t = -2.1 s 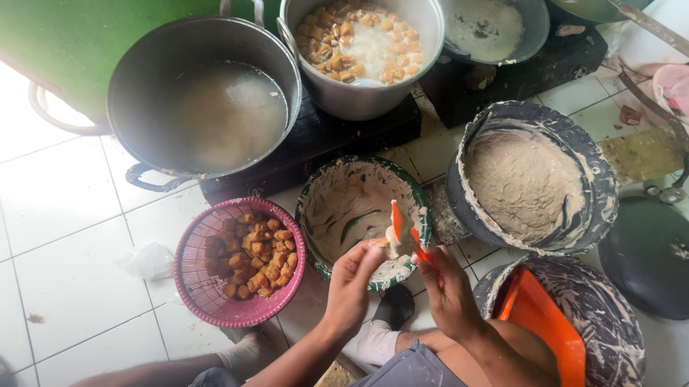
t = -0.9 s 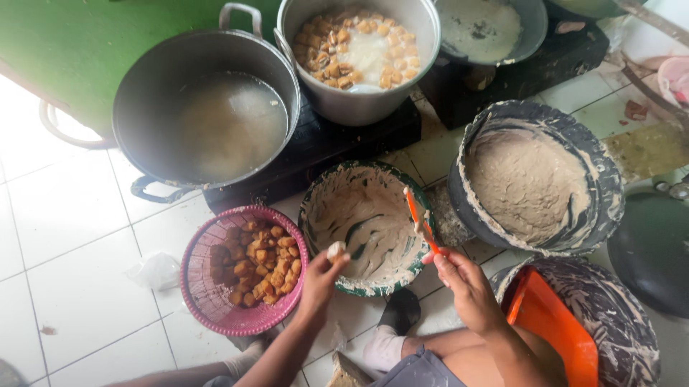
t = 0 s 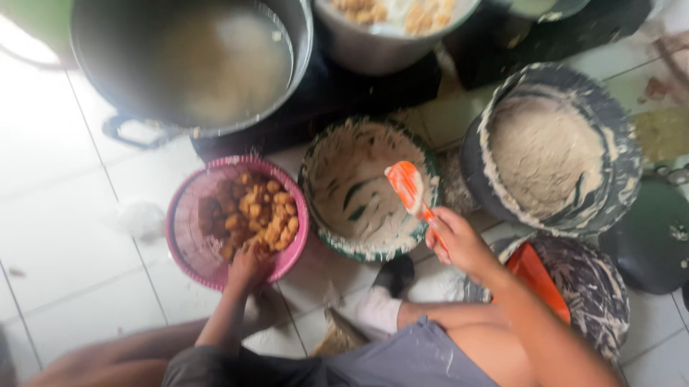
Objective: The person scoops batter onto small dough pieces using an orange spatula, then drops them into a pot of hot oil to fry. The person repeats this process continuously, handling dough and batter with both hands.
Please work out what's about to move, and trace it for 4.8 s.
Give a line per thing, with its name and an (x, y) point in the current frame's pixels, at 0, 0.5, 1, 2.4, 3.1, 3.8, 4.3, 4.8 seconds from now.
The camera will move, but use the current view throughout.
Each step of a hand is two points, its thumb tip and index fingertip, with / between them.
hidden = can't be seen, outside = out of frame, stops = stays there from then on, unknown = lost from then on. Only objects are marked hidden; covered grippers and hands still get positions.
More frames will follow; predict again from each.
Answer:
orange spatula: (418, 204) (351, 189) (325, 209) (439, 202) (422, 208) (412, 210) (471, 192) (473, 195)
golden dough piece: hidden hidden hidden (390, 200) (379, 203) (367, 204) (360, 140) hidden
left hand: (276, 256)/(256, 229) (262, 249)/(256, 244) (267, 249)/(263, 245) (386, 214)/(381, 209) (392, 221)/(384, 184) (363, 210)/(362, 191) (362, 155)/(363, 148) (293, 224)/(275, 204)
right hand: (436, 222)/(423, 224) (359, 205)/(356, 186) (328, 222)/(319, 213) (450, 225)/(425, 229) (437, 236)/(445, 220) (430, 239)/(418, 232) (487, 217)/(457, 227) (494, 219)/(461, 231)

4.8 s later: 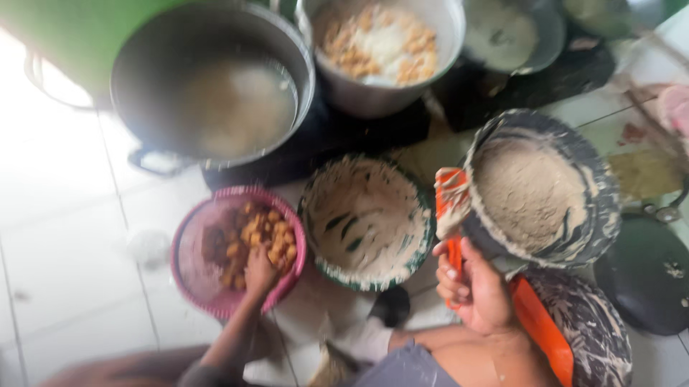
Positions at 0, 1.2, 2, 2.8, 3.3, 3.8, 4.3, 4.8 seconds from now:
orange spatula: (451, 220) (429, 226) (427, 234) (410, 240) (416, 245) (400, 235) (449, 217) (396, 234)
golden dough piece: hidden hidden (394, 264) (395, 259) (370, 233) (335, 228) hidden hidden
left hand: (290, 254)/(273, 234) (295, 240)/(280, 231) (395, 268)/(398, 260) (394, 265)/(390, 225) (382, 249)/(374, 216) (338, 249)/(341, 236) (331, 130)/(315, 116) (286, 260)/(287, 248)
right hand: (470, 242)/(442, 254) (426, 255)/(412, 256) (402, 272)/(407, 260) (419, 259)/(413, 259) (425, 261)/(436, 252) (420, 261)/(411, 262) (460, 240)/(436, 248) (413, 253)/(408, 247)

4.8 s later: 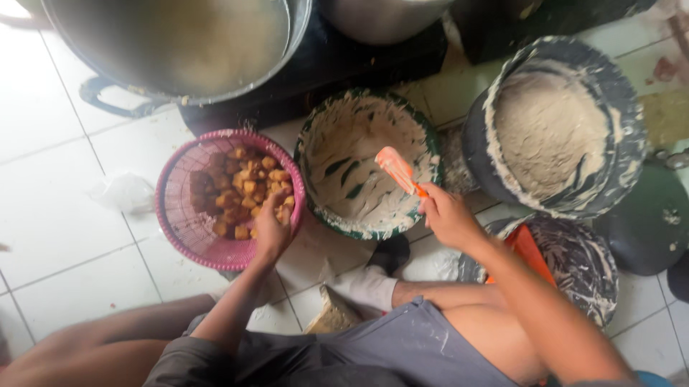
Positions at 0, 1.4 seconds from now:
orange spatula: (407, 181) (352, 217)
left hand: (285, 206)/(285, 193) (332, 232)/(332, 247)
right hand: (425, 201)/(419, 195) (362, 220)/(355, 226)

